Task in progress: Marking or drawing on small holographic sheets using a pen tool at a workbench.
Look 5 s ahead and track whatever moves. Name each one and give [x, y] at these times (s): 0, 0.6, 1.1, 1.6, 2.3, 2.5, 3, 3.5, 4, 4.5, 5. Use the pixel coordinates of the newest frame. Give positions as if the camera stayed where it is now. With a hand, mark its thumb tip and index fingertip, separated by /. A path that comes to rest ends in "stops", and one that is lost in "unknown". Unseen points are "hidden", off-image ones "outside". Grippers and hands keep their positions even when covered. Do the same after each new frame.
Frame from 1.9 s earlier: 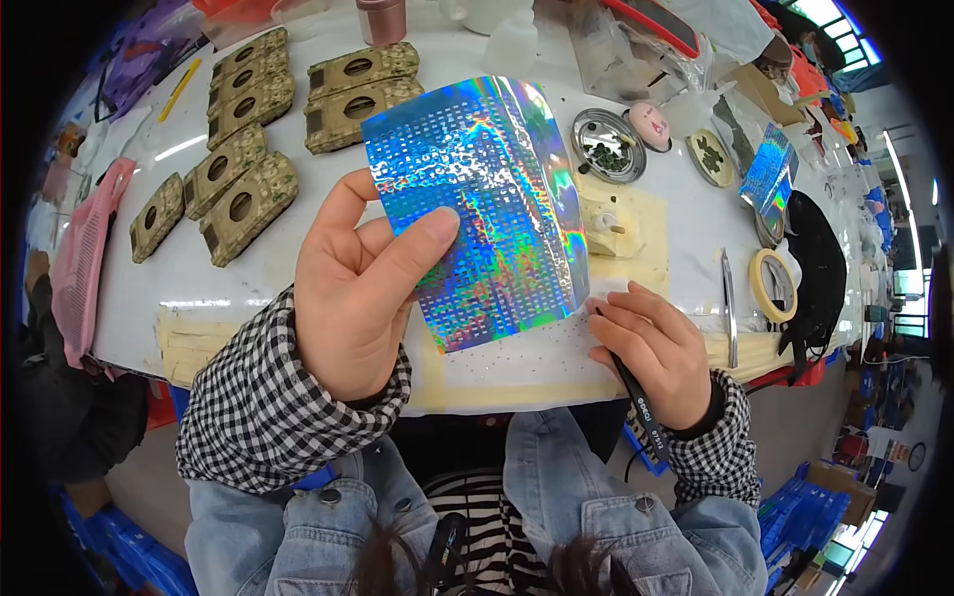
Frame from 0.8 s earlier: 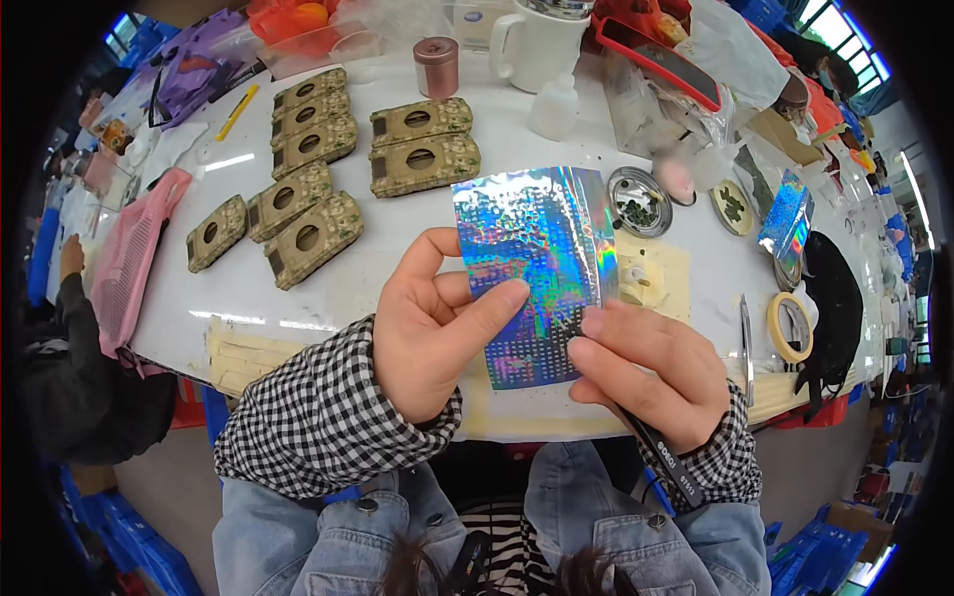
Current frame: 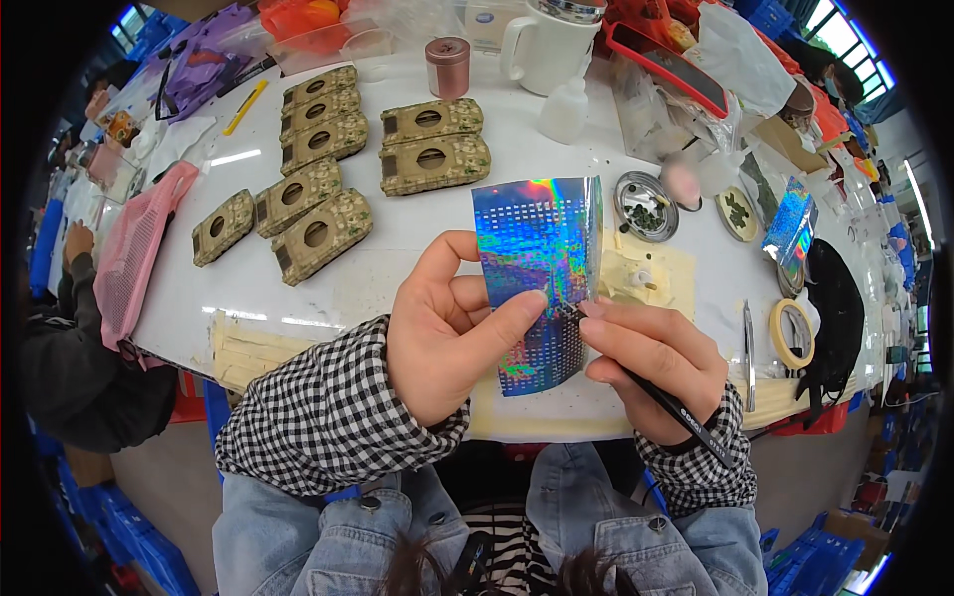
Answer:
black tweezers: [657, 395] [658, 393] [654, 401] [622, 429] [622, 428] [623, 428] [634, 435] [670, 432] [656, 426] [694, 410] [643, 419]
left hand: [529, 299]/[511, 250] [530, 301]/[510, 249] [530, 299]/[513, 250] [527, 295]/[519, 252] [527, 295]/[519, 252] [528, 294]/[516, 250] [527, 296]/[518, 252] [508, 275]/[492, 232] [501, 268]/[489, 226] [505, 274]/[491, 231] [526, 298]/[508, 251]
right hand: [583, 376]/[584, 325] [584, 369]/[586, 322] [581, 370]/[582, 326] [567, 375]/[571, 338] [567, 379]/[571, 339] [567, 379]/[571, 339] [575, 383]/[580, 343] [633, 396]/[638, 369] [624, 387]/[627, 360] [641, 393]/[657, 357] [572, 383]/[575, 338]

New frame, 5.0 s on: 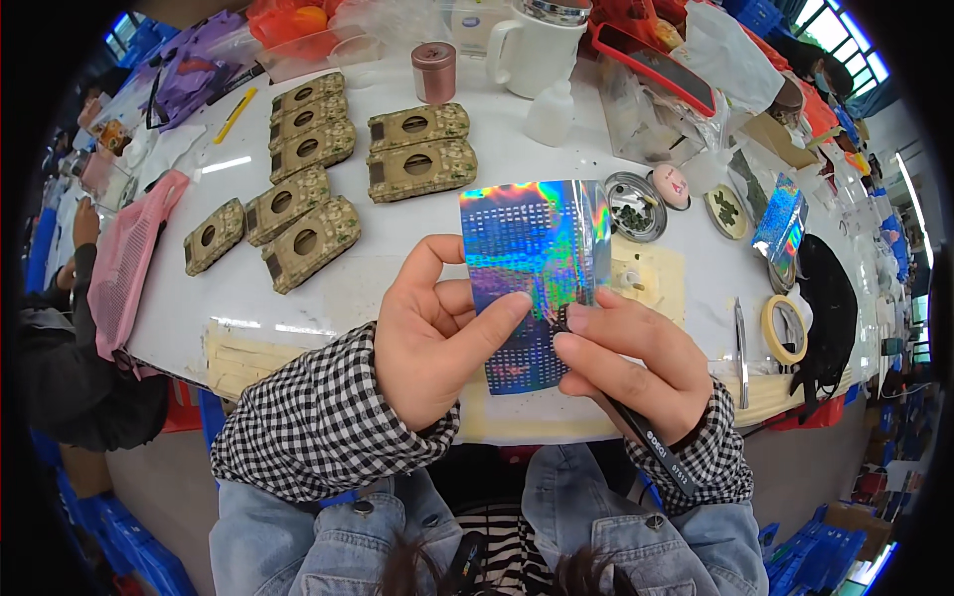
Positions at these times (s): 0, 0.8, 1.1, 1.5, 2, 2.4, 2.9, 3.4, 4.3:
blue holographic sticker sheet: [535, 280] [529, 281] [521, 284] [517, 286] [519, 286] [520, 286] [529, 279] [522, 271] [515, 263]
black tweezers: [634, 420] [630, 414] [623, 418] [623, 418] [616, 428] [620, 427] [661, 427] [652, 426] hidden
left hand: [514, 301]/[495, 254] [521, 308]/[497, 256] [520, 307]/[496, 255] [518, 309]/[498, 259] [518, 303]/[499, 256] [517, 304]/[502, 257] [506, 287]/[487, 245] [497, 278]/[476, 239] [482, 267]/[465, 230]
right hand: [562, 385]/[563, 341] [559, 383]/[561, 337] [556, 384]/[555, 336] [554, 384]/[556, 337] [552, 388]/[554, 341] [553, 388]/[555, 341] [624, 397]/[629, 370] [620, 392]/[624, 365] outside

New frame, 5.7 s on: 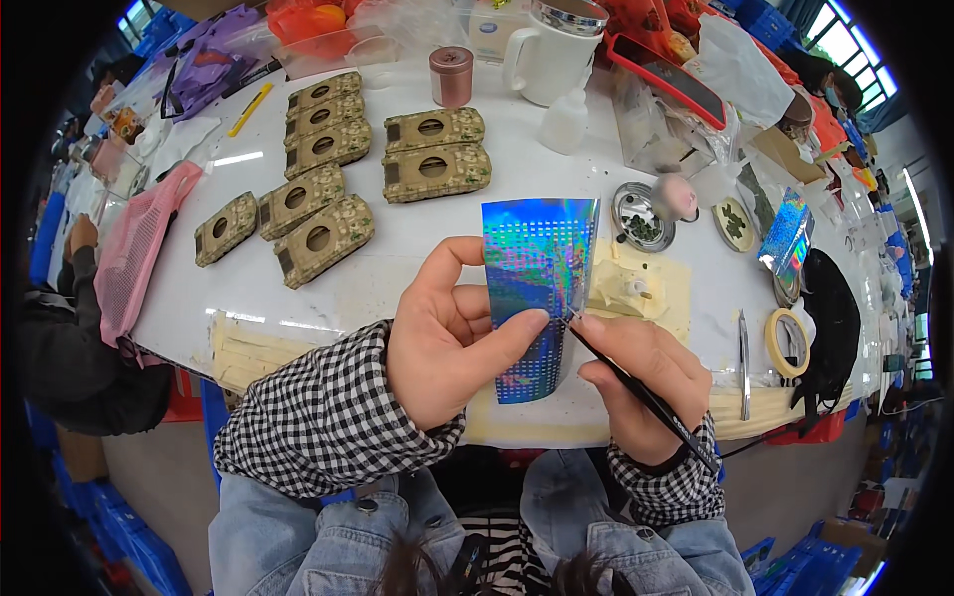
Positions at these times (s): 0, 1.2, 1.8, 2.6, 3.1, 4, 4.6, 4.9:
black tweezers: [642, 393] [640, 410] [644, 408] [647, 403] [631, 421] stops

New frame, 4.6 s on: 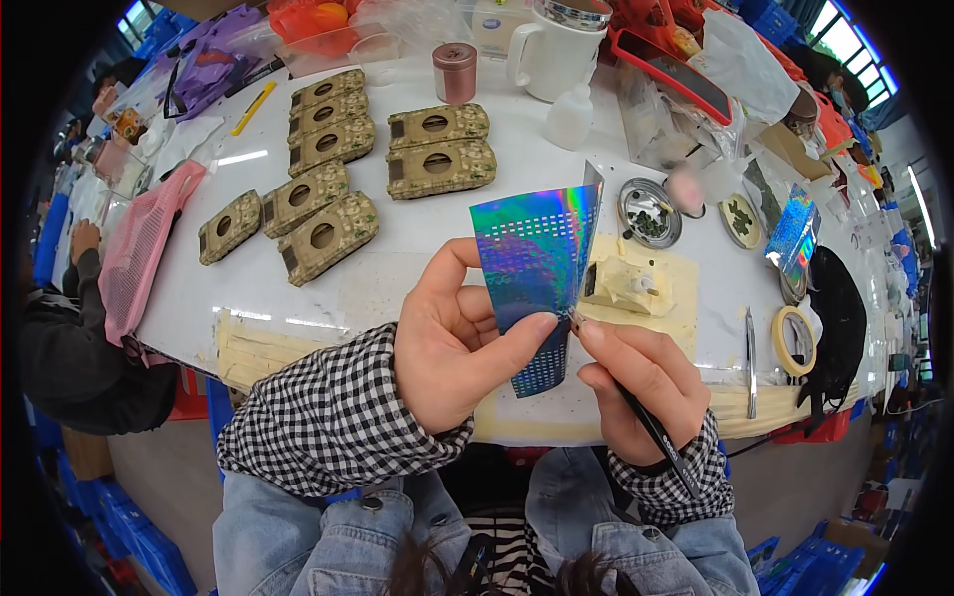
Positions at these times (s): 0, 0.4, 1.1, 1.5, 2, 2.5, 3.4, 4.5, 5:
blue holographic sticker sheet: [537, 286] [538, 286] [538, 284] [538, 285] [538, 286] [538, 274] [539, 256] [544, 261] [553, 283]
black tweezers: [642, 416] [640, 421] [635, 422] [625, 431] [626, 432] [646, 437] [670, 443] [684, 436] [646, 425]
right hand: [577, 371]/[583, 325] [577, 371]/[582, 327] [579, 380]/[575, 340] stops

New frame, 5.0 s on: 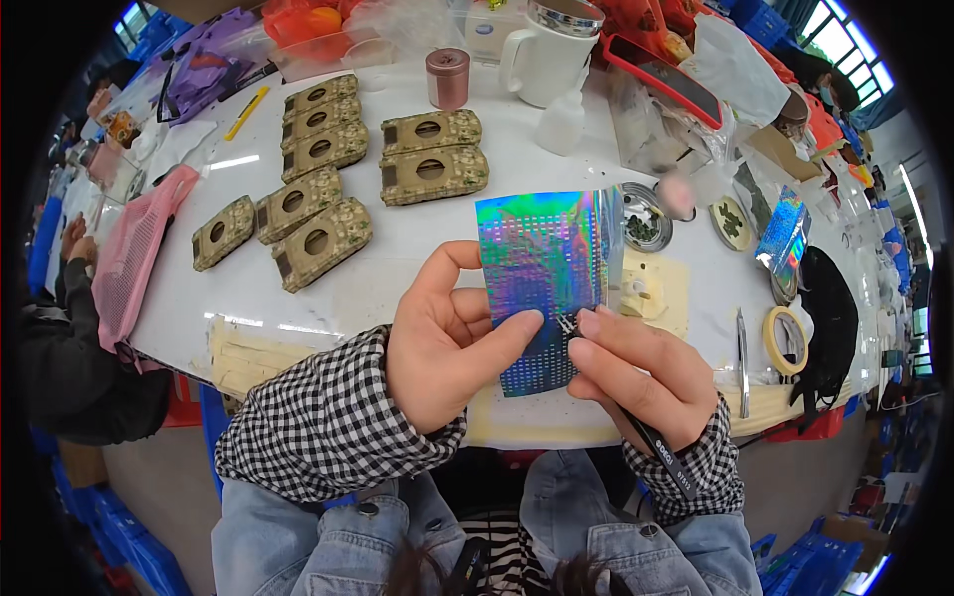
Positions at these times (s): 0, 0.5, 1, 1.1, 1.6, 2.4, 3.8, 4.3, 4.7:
blue holographic sticker sheet: [546, 288] [538, 288] [534, 291] [534, 291] [529, 291] [530, 290] [529, 292] [532, 276] [528, 271]
black tweezers: [639, 426] [638, 422] [637, 420] [637, 421] [622, 433] [624, 434] [633, 430] [680, 433] [676, 430]
left hand: [528, 320]/[507, 259] [532, 329]/[507, 258] [535, 329]/[510, 263] [535, 329]/[510, 263] [531, 328]/[508, 258] [532, 329]/[510, 255] [532, 328]/[510, 259] [517, 311]/[494, 245] [508, 297]/[481, 233]
right hand: [570, 384]/[576, 344] [567, 383]/[571, 338] [567, 380]/[572, 339] [568, 380]/[572, 339] [563, 380]/[569, 342] [562, 385]/[568, 346] [567, 390]/[569, 350] [622, 405]/[633, 367] [637, 400]/[644, 377]

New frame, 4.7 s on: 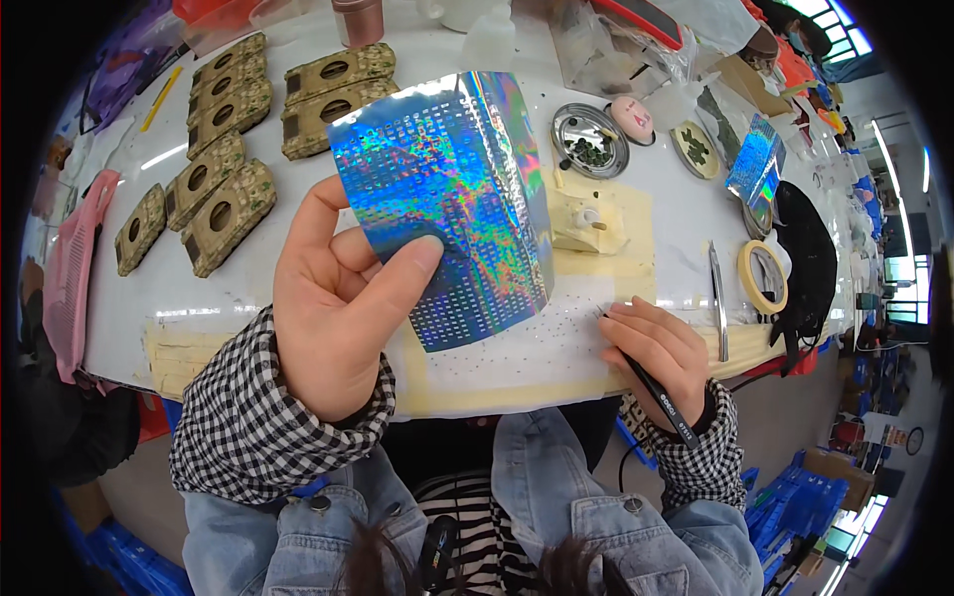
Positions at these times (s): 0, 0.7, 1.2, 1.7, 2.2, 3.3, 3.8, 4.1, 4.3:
blue holographic sticker sheet: [447, 209] [451, 208] [464, 226] [465, 236] [459, 242] stops
black tweezers: [650, 383] [686, 363] [616, 395] [621, 369] hidden [599, 393] [595, 394] [583, 404] [577, 406]
left hand: [421, 244]/[387, 172] [420, 240]/[389, 175] [442, 260]/[416, 193] [448, 263]/[423, 193] [449, 264]/[421, 201] stops
right hand: [602, 350]/[608, 324] [622, 353]/[636, 310] [519, 351]/[514, 296] [521, 353]/[510, 294] unknown

